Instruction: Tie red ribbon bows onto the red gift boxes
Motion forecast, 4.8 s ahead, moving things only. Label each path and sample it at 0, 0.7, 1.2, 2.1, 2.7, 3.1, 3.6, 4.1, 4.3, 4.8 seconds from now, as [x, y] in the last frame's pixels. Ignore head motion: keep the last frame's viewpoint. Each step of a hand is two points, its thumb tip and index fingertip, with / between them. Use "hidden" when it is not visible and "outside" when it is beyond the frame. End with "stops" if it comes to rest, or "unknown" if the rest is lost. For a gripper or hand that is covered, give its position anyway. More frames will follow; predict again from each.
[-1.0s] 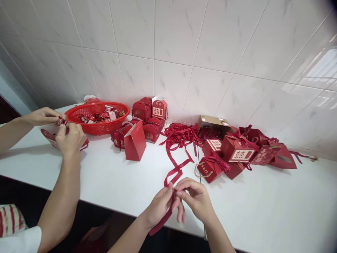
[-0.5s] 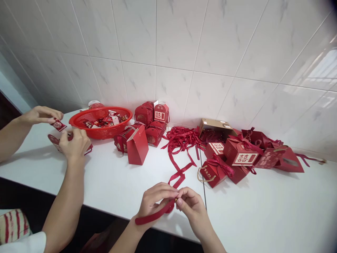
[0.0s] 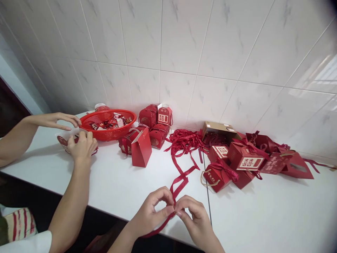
red triangular gift box: [142, 148] [142, 148] [142, 147] [182, 208] [182, 211] [182, 212] [178, 209] [171, 224] [175, 223] [177, 218]
red satin ribbon: [168, 218] [166, 230] [170, 222] [183, 211] [182, 211] [180, 209] [161, 203] [162, 200] [166, 204] [171, 211]
left hand: [175, 206]/[174, 208] [173, 212]/[167, 225] [147, 143]/[132, 135] [177, 201]/[176, 197] [177, 202]/[178, 200] [175, 202]/[177, 201] [164, 202]/[159, 209] [156, 196]/[156, 195] [158, 199]/[164, 192] [171, 206]/[178, 205]
right hand: [177, 209]/[175, 215] [173, 219]/[170, 231] [184, 215]/[179, 218] [191, 205]/[186, 207] [189, 204]/[184, 206] [190, 199]/[192, 189] [189, 195]/[190, 194] [182, 214]/[180, 214] [187, 213]/[184, 213] [184, 212]/[182, 211]

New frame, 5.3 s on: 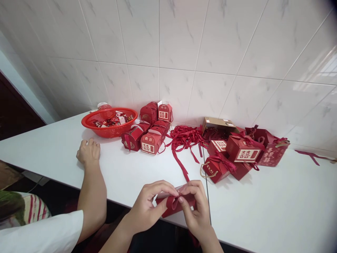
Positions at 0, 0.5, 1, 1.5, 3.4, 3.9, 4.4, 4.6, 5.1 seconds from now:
red triangular gift box: [175, 202] [173, 200] [175, 199] [180, 198] [239, 180] stops
red satin ribbon: [173, 202] [173, 196] [173, 194] [178, 188] hidden hidden hidden hidden hidden
red gift box with gold lettering: [151, 142] [151, 142] [151, 142] [151, 142] [151, 142] [153, 138] [171, 179] [176, 184] [175, 187]
red satin ribbon: hidden hidden hidden hidden [222, 217] [213, 218] [203, 220] [199, 220] [196, 215]
left hand: [171, 198]/[178, 198] [170, 195]/[175, 190] [171, 194]/[171, 187] [175, 186]/[170, 180] [174, 215]/[166, 217] [159, 141]/[153, 134] [166, 186]/[178, 170] [176, 190]/[187, 181] [180, 182]/[186, 182]
right hand: [183, 196]/[181, 195] [182, 192]/[178, 192] [182, 192]/[179, 183] [188, 185]/[182, 184] [272, 218]/[269, 213] unknown

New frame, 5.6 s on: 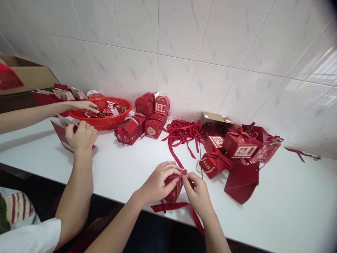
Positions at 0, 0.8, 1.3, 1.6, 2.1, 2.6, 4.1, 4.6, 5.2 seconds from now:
red satin ribbon: [194, 214] [194, 216] [204, 191] [187, 204] [175, 210] [174, 211] [174, 211] [174, 211] [186, 204]
left hand: [177, 179]/[184, 178] [177, 178]/[182, 180] [169, 176]/[172, 170] [160, 170]/[162, 167] [163, 173]/[165, 169] [166, 180]/[168, 169] [169, 167]/[168, 172] [167, 165]/[165, 172] [133, 167]/[134, 169]
right hand: [183, 176]/[183, 185] [183, 176]/[181, 183] [246, 206]/[240, 200] [208, 184]/[202, 185] [174, 171]/[171, 176] [174, 172]/[171, 175] [173, 171]/[172, 176] [173, 171]/[172, 175] [199, 192]/[197, 195]

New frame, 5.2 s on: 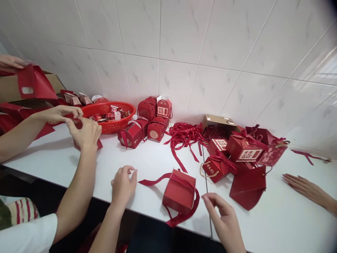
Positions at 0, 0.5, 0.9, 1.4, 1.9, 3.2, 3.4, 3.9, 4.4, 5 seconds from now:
red gift box with gold lettering: [180, 192] [180, 192] [180, 192] [180, 192] [182, 192] [188, 194] [191, 197] [191, 196] [189, 196] [187, 193]
red satin ribbon: [191, 209] [185, 182] [184, 182] [185, 181] [185, 181] [200, 183] [204, 183] [207, 180] [204, 157] [192, 158]
left hand: [136, 171]/[137, 173] [165, 169]/[166, 160] [161, 166]/[163, 165] [156, 165]/[152, 170] [171, 167]/[168, 169] [161, 139]/[160, 136] [182, 136]/[179, 136] [196, 141]/[195, 146] [199, 155]/[198, 159] [178, 162]/[182, 158]
right hand: [203, 196]/[201, 200] [207, 192]/[208, 179] [213, 192]/[211, 190] [216, 192]/[215, 191] [203, 182]/[195, 185] [242, 164]/[238, 162] [232, 152]/[226, 154] [225, 140]/[220, 147] [203, 154]/[195, 153] [215, 165]/[208, 160]

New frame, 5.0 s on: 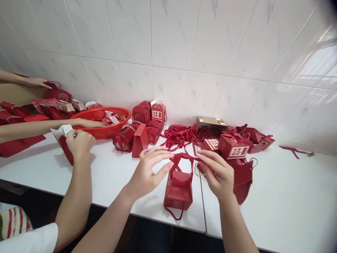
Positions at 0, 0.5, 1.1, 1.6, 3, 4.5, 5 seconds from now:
red gift box with gold lettering: [179, 190] [180, 190] [179, 194] [184, 210] [178, 208] [181, 215] [180, 210]
red satin ribbon: [183, 157] [180, 181] [179, 188] [188, 200] [179, 198] [180, 207] [180, 203]
left hand: [171, 162]/[175, 158] [144, 186]/[143, 185] [164, 178]/[160, 182] [176, 199]/[182, 209] [166, 198]/[167, 201] [177, 205]/[170, 216] [164, 190]/[161, 198]
right hand: [204, 163]/[197, 158] [239, 195]/[238, 191] [197, 186]/[205, 193] [200, 193]/[199, 204] [192, 204]/[193, 207] [201, 207]/[202, 210] [201, 212]/[202, 213]

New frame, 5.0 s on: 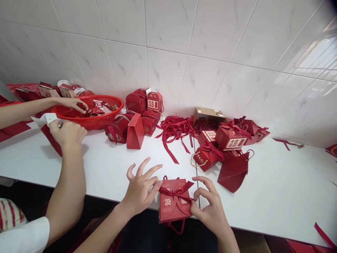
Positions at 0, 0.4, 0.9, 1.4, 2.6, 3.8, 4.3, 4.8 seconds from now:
red gift box with gold lettering: [175, 200] [175, 198] [223, 148] [222, 150] stops
red satin ribbon: [175, 194] [175, 190] [230, 140] stops
red satin ribbon: hidden hidden hidden hidden [177, 183] [175, 210] [174, 208] [179, 200]
red satin ribbon: hidden hidden hidden [189, 137] [182, 156] [167, 172] stops
left hand: [158, 182]/[156, 190] [159, 186]/[163, 178] [160, 188]/[161, 176] [159, 190]/[161, 179] [179, 176]/[180, 182] [174, 193]/[174, 199] [154, 157]/[153, 154] unknown
right hand: [195, 202]/[197, 203] [180, 220]/[183, 181] [212, 148]/[238, 139] [180, 143]/[184, 139] [182, 182]/[184, 174] [179, 198]/[173, 205] [178, 198]/[170, 205] [185, 197]/[182, 202]

